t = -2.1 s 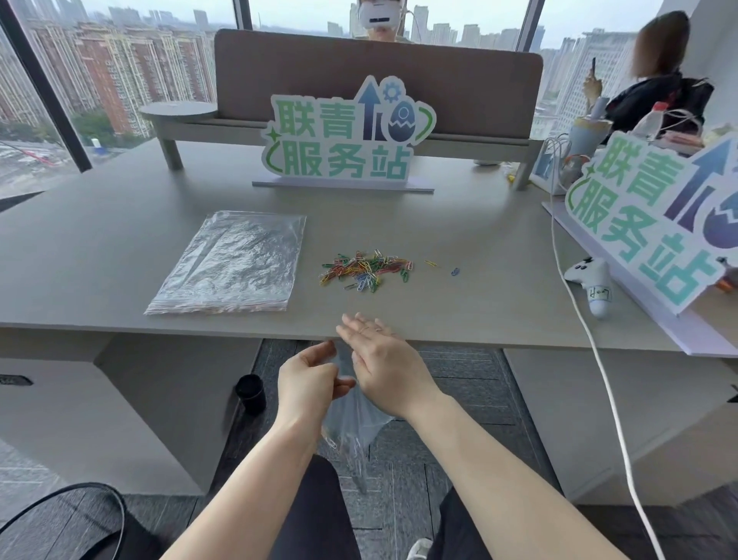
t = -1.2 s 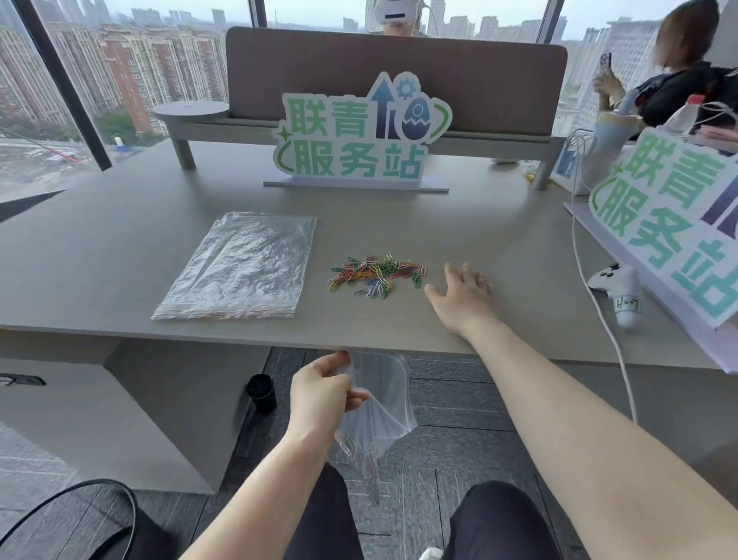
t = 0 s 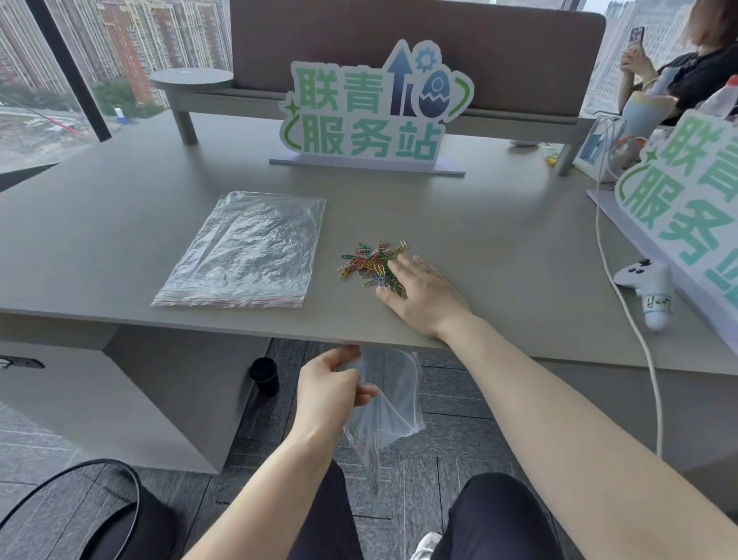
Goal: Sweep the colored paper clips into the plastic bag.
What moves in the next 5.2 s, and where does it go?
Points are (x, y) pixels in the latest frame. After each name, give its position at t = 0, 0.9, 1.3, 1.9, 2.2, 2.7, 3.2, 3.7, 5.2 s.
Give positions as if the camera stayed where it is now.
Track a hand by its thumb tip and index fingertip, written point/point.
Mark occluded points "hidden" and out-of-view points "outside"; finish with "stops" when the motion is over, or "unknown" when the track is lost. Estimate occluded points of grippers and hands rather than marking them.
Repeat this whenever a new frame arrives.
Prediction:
colored paper clips: (375, 264) (373, 276) (373, 279) (372, 272) (372, 267) (369, 265) (371, 265) (371, 265) (348, 273)
clear zip bag for paper clips: (384, 408) (387, 420) (374, 426) (369, 428) (373, 418) (370, 420) (356, 430) (365, 419) (347, 402)
left hand: (344, 387)/(357, 347) (346, 390)/(355, 348) (339, 389)/(347, 350) (331, 392)/(341, 347) (331, 392)/(342, 348) (329, 388)/(338, 347) (326, 387)/(333, 348) (323, 396)/(335, 348) (305, 392)/(316, 347)
right hand: (379, 286)/(392, 257) (380, 319)/(386, 285) (369, 339)/(377, 302) (403, 341)/(391, 302) (379, 303)/(379, 270) (358, 315)/(359, 285) (359, 359)/(351, 324) (422, 304)/(407, 274) (334, 273)/(327, 254)

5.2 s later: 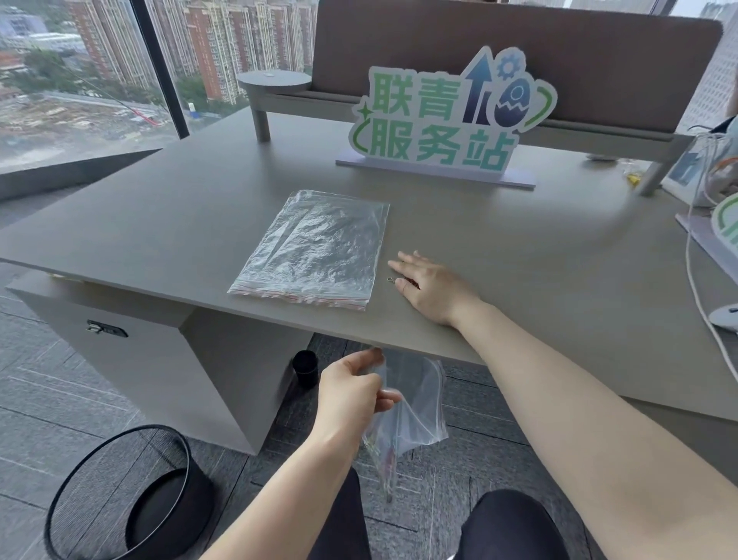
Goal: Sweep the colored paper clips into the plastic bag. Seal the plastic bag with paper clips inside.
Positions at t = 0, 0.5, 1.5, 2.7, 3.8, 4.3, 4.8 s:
colored paper clips: (411, 281) (403, 306) (394, 343) (392, 496) (448, 404) (491, 276) (492, 279)
clear zip bag for paper clips: (405, 411) (413, 422) (403, 441) (405, 443) (466, 304) (508, 172) (504, 201)
left hand: (364, 395)/(376, 352) (374, 395)/(386, 352) (381, 395)/(395, 353) (368, 404)/(379, 360) (448, 150)/(455, 112) (496, 26)/(491, 1) (453, 125)/(477, 103)
right hand: (398, 279)/(391, 259) (400, 309)/(393, 285) (400, 348)/(396, 317) (445, 365)/(424, 348) (539, 177)/(541, 186) (590, 44)/(594, 56) (560, 110)/(557, 122)

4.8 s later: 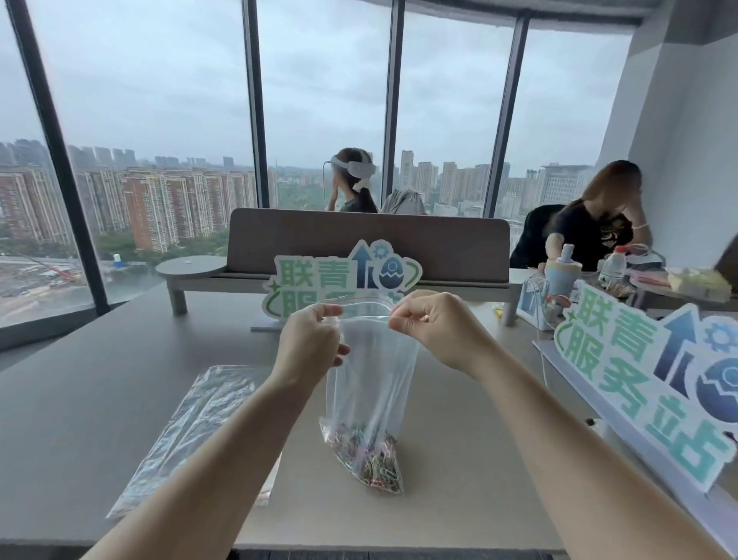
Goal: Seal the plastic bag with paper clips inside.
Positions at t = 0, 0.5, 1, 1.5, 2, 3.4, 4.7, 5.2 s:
colored paper clips: (369, 460) (368, 455) (383, 438) stops
clear zip bag for paper clips: (368, 387) (373, 384) (383, 370) (388, 369) (388, 371) (389, 379) stops
left hand: (320, 332)/(339, 312) (335, 309)/(326, 314) (335, 292)/(336, 289) (338, 301)/(341, 297) (337, 301)/(335, 281) (346, 312)/(347, 316) (344, 313)/(347, 318) (337, 311)/(342, 319)
right hand: (389, 321)/(390, 328) (412, 306)/(413, 310) (431, 292)/(432, 295) (437, 306)/(451, 307) (404, 295)/(406, 269) (350, 308)/(353, 315) (350, 312)/(353, 319) (363, 301)/(366, 310)

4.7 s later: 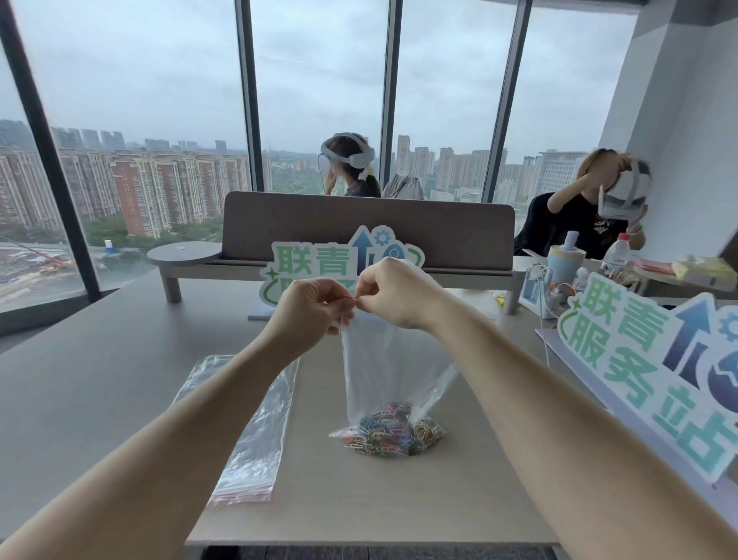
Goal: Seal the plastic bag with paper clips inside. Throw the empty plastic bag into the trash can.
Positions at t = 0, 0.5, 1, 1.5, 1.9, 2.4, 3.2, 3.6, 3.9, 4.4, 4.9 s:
colored paper clips: (390, 432) (389, 431) (388, 431) (386, 430) (384, 431) (385, 431) (390, 429) (400, 420) stops
clear zip bag for paper clips: (393, 372) (391, 372) (393, 369) (394, 369) (392, 372) (393, 373) (387, 368) (403, 361) stops
flat crinkled empty plastic bag: (253, 427) (253, 427) (253, 427) (253, 427) (253, 427) (253, 427) (253, 427) (253, 427) (253, 427) (218, 425) (175, 433)
left hand: (348, 302)/(353, 308) (341, 301)/(347, 308) (339, 300)/(343, 306) (341, 300)/(346, 306) (332, 302)/(337, 308) (334, 302)/(339, 308) (289, 320)/(299, 315) (231, 403)/(239, 397) (203, 465)/(212, 449) (208, 497)/(211, 472) (113, 500)/(120, 495)
right hand: (355, 301)/(359, 309) (370, 290)/(373, 299) (415, 294)/(417, 306) (445, 301)/(446, 311) (468, 306)/(468, 313) (473, 310)/(485, 319) (411, 303)/(410, 303) (293, 397)/(289, 401) (241, 490)/(244, 443) (251, 472)/(253, 479) (193, 456)/(198, 461)

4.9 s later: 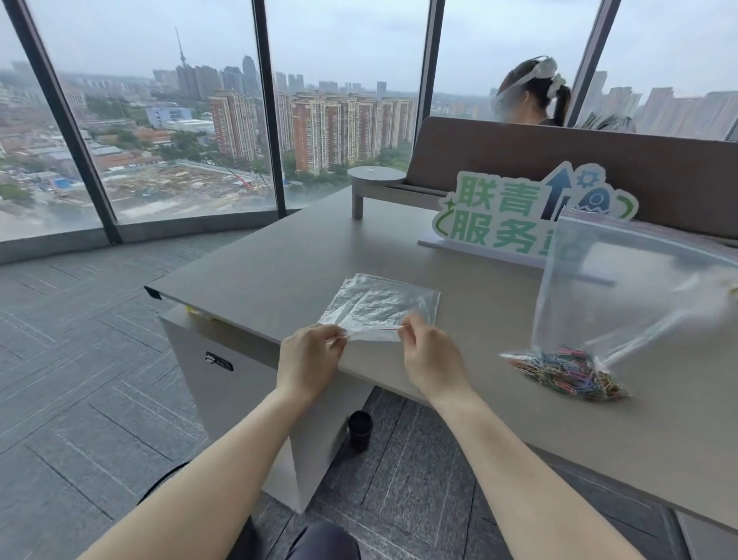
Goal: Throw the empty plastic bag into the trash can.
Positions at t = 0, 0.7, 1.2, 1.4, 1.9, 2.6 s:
flat crinkled empty plastic bag: (381, 307) (193, 319) (65, 389) (67, 419) (134, 478) (183, 511)
left hand: (342, 337)/(345, 336) (97, 341)/(105, 336) outside outside (65, 487)/(75, 480) (130, 505)/(138, 500)
right hand: (403, 324)/(403, 330) (173, 340)/(179, 335) (52, 392)/(57, 401) (61, 417)/(63, 426) (137, 460)/(133, 471) (188, 490)/(184, 475)

